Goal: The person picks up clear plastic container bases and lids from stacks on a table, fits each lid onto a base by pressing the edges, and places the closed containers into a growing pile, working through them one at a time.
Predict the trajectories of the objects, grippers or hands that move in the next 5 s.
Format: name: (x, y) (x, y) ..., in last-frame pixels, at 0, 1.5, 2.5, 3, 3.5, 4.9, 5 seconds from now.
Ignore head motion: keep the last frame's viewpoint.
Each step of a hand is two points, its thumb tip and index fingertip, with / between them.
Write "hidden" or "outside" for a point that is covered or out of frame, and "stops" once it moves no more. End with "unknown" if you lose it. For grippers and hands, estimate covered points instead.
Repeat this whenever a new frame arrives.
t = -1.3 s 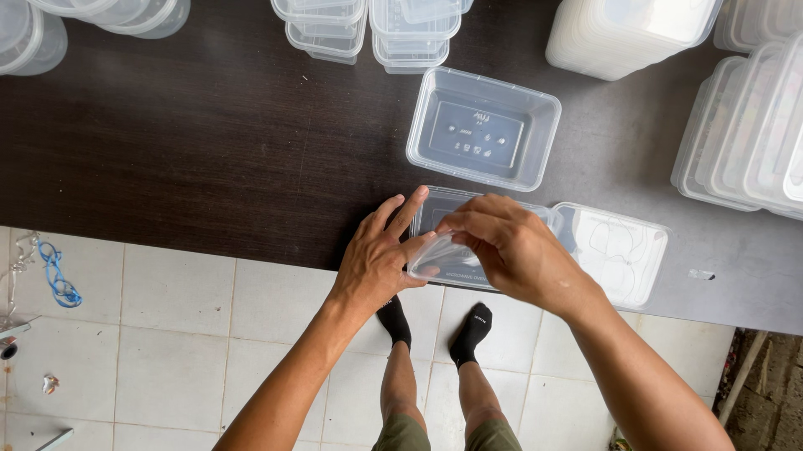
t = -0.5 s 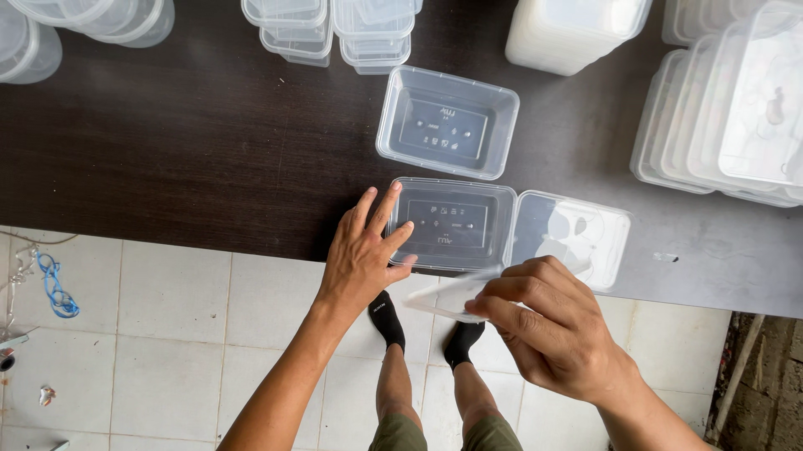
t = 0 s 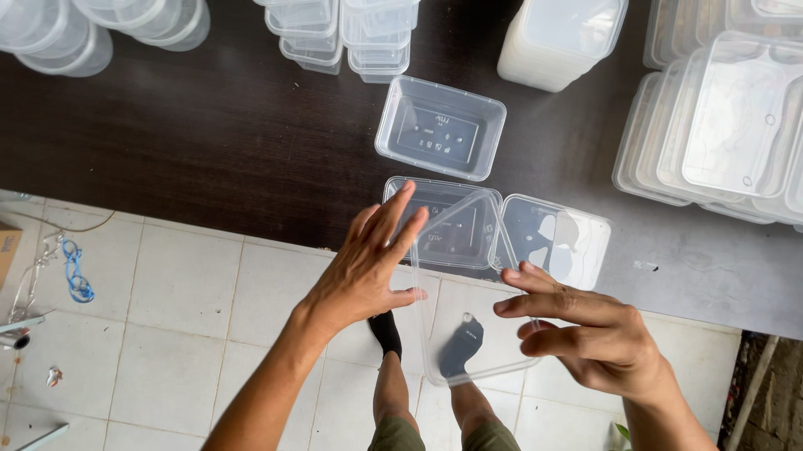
clear plastic container lid: (474, 288) (562, 258) (539, 249) (545, 245) stops
clear plastic container base: (442, 223) (442, 223) (442, 223) (442, 223) (427, 204) (436, 139) (436, 139)
left hand: (427, 301)/(424, 210) (521, 313)/(561, 211) (518, 305)/(529, 210) (413, 309)/(429, 200) (387, 266)/(415, 178) (535, 232)/(564, 158) (577, 232)/(618, 162)
right hand: (523, 344)/(532, 356) (581, 328)/(639, 235) (555, 311)/(602, 225) (476, 319)/(496, 216) (449, 283)/(479, 184) (605, 218)/(667, 160) (655, 222)/(700, 183)

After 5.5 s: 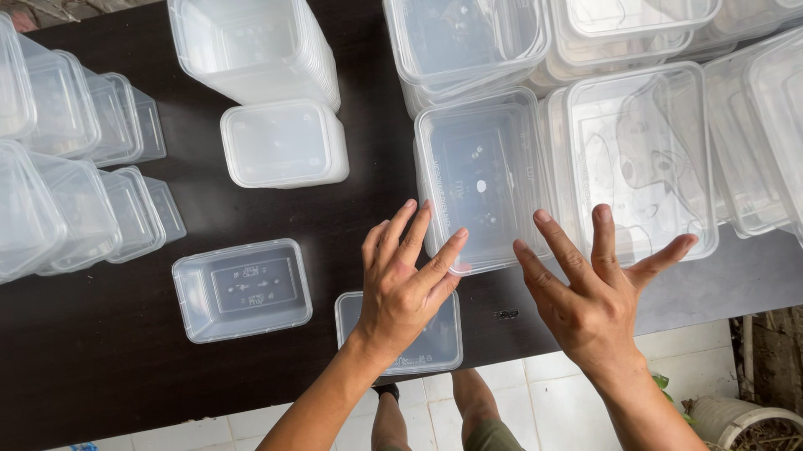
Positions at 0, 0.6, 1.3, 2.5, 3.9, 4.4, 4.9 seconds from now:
clear plastic container lid: (483, 179) (385, 245) (228, 353) (235, 378) (264, 365) (231, 384) (233, 446)
clear plastic container base: (482, 185) (387, 252) (233, 356) (236, 380) (266, 366) (266, 369) (273, 371)
left hand: (462, 275)/(468, 232) (389, 345)/(378, 325) (276, 421)/(246, 415) (267, 437)/(178, 375) (263, 415)/(188, 325) (260, 420)/(181, 331) (263, 422)/(189, 339)
right hand: (528, 266)/(516, 250) (454, 314)/(431, 303) (297, 378)/(275, 373) (199, 391)/(197, 331) (250, 430)/(187, 350) outside/(167, 381) outside/(207, 413)

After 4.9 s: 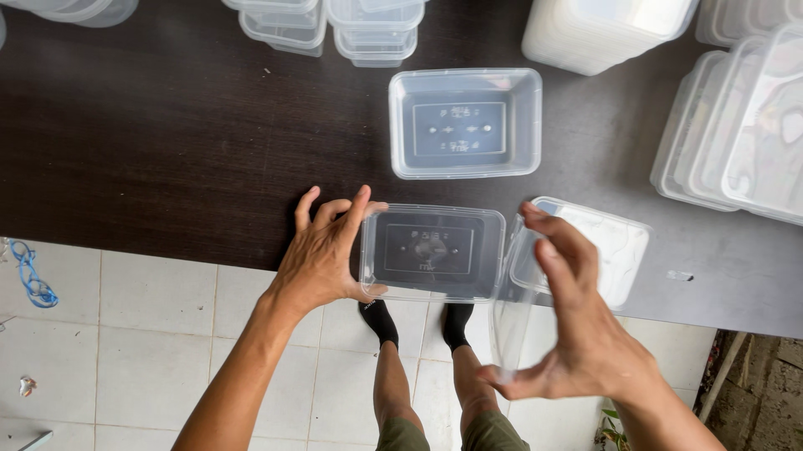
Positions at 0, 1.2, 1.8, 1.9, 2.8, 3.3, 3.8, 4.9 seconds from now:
clear plastic container lid: (514, 298) (599, 264) (594, 251) (586, 253) stops
clear plastic container base: (433, 252) (424, 245) (424, 245) (424, 245) (467, 225) (497, 139) (473, 130) (473, 130)
left hand: (382, 302)/(361, 187) (548, 316)/(618, 217) (554, 316)/(611, 213) (538, 325)/(591, 219) (411, 281)/(447, 181) (447, 210)/(471, 101) (475, 224)/(496, 110) outside
right hand: (479, 373)/(538, 250) (625, 335)/(701, 233) (615, 316)/(672, 218) (602, 326)/(655, 221) (497, 291)/(533, 181) (533, 208)/(556, 85) (540, 215)/(565, 82) outside

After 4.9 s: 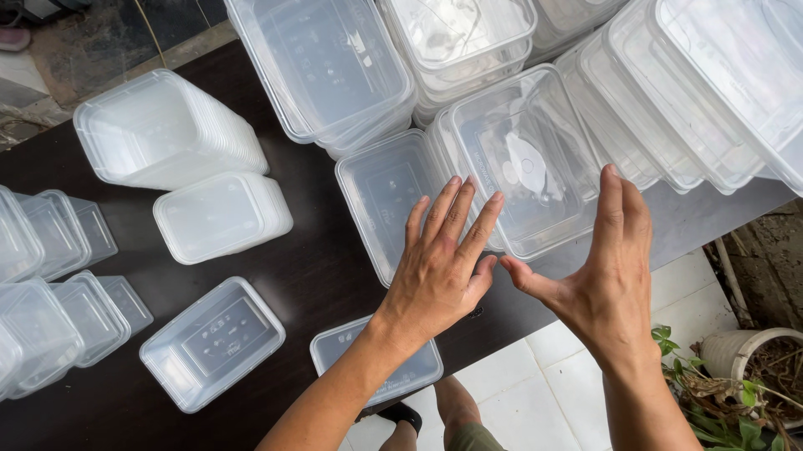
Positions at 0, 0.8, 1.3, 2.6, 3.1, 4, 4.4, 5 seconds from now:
clear plastic container lid: (527, 160) outside outside outside outside (265, 447) outside outside
clear plastic container base: (519, 169) (294, 446) outside (271, 440) (279, 439) (283, 434) (290, 432) outside
left hand: (492, 262)/(499, 195) outside outside outside/(162, 445) outside/(175, 438) outside/(166, 439) outside/(172, 438) outside
right hand: (502, 271)/(614, 171) outside/(359, 384) outside/(277, 433) outside/(203, 420) outside/(215, 422) outside/(211, 418) outside/(188, 443) outside

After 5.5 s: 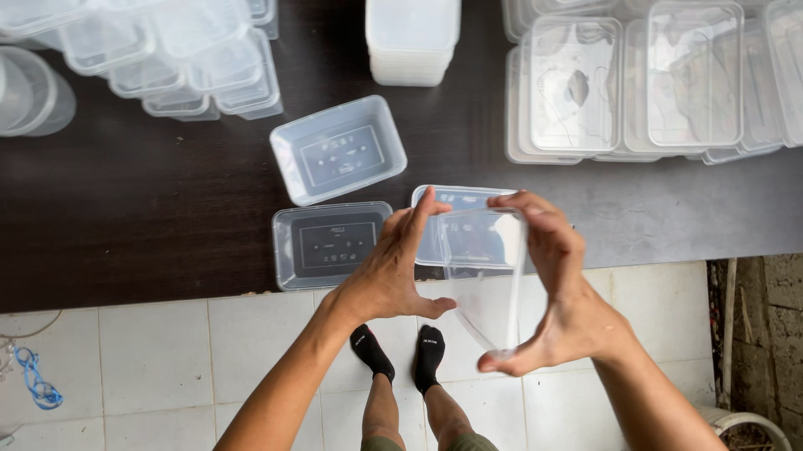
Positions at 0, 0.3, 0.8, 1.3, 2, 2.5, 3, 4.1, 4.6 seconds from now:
clear plastic container lid: (484, 278) (531, 264) (476, 232) (469, 235) (456, 228) stops
clear plastic container base: (333, 244) (333, 244) (333, 244) (333, 244) (338, 247) (329, 217) (344, 147) (319, 149) (319, 149)
clear plastic container lid: (575, 84) (575, 84) (575, 84) (575, 84) (575, 84) (575, 84) (575, 84) (575, 84) (544, 110)
clear plastic container base: (571, 90) (571, 90) (571, 90) (571, 90) (571, 90) (571, 90) (571, 90) (571, 90) (543, 118)
left hand: (453, 319)/(428, 187) (480, 320)/(493, 196) (436, 283)/(477, 185) (430, 281)/(466, 195) (326, 312)/(310, 203) (319, 290)/(285, 188) (347, 216)/(309, 124) (549, 193)/(550, 110) (528, 193)/(526, 115)
right hand: (479, 372)/(530, 209) (551, 342)/(595, 196) (507, 288)/(535, 190) (502, 289)/(524, 194) (396, 312)/(395, 218) (393, 277)/(378, 177) (404, 197)/(379, 104) (569, 196)/(599, 134) (562, 207)/(575, 140)

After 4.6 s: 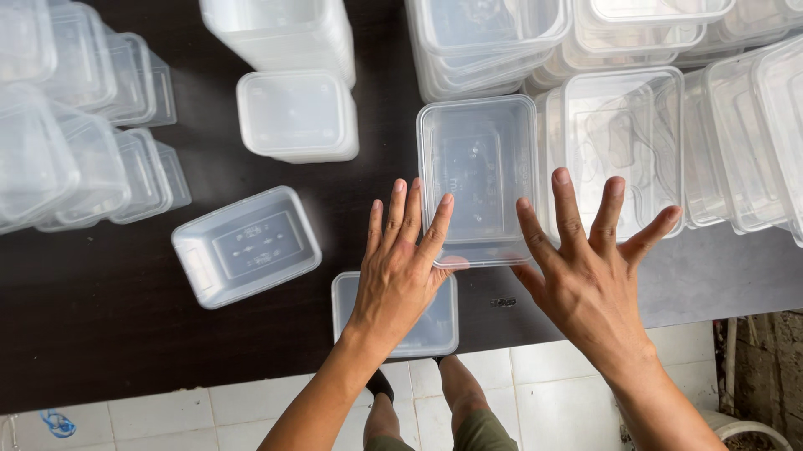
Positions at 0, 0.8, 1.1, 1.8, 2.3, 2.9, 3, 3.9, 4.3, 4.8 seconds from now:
clear plastic container lid: (478, 180) (250, 342) (246, 341) (254, 348) (249, 342) (254, 348) (254, 348) (242, 351) stops
clear plastic container base: (478, 188) (252, 344) (248, 344) (255, 350) (249, 344) (254, 349) (254, 349) (245, 344) (248, 342) (261, 342)
left hand: (466, 268)/(451, 196) (269, 409)/(226, 359) (254, 406)/(224, 355) (236, 415)/(220, 299) (241, 406)/(222, 288) (204, 350)/(208, 288) (212, 336)/(207, 276) (226, 342)/(208, 272) (205, 336)/(219, 283) (221, 313)/(223, 283)
right hand: (510, 272)/(518, 206) (311, 399)/(292, 352) (298, 403)/(285, 354) (207, 307)/(225, 289) (196, 305)/(215, 282) (270, 293)/(297, 273) (268, 293)/(297, 267) (256, 283)/(293, 278) (260, 286)/(294, 278) (253, 302)/(290, 289)

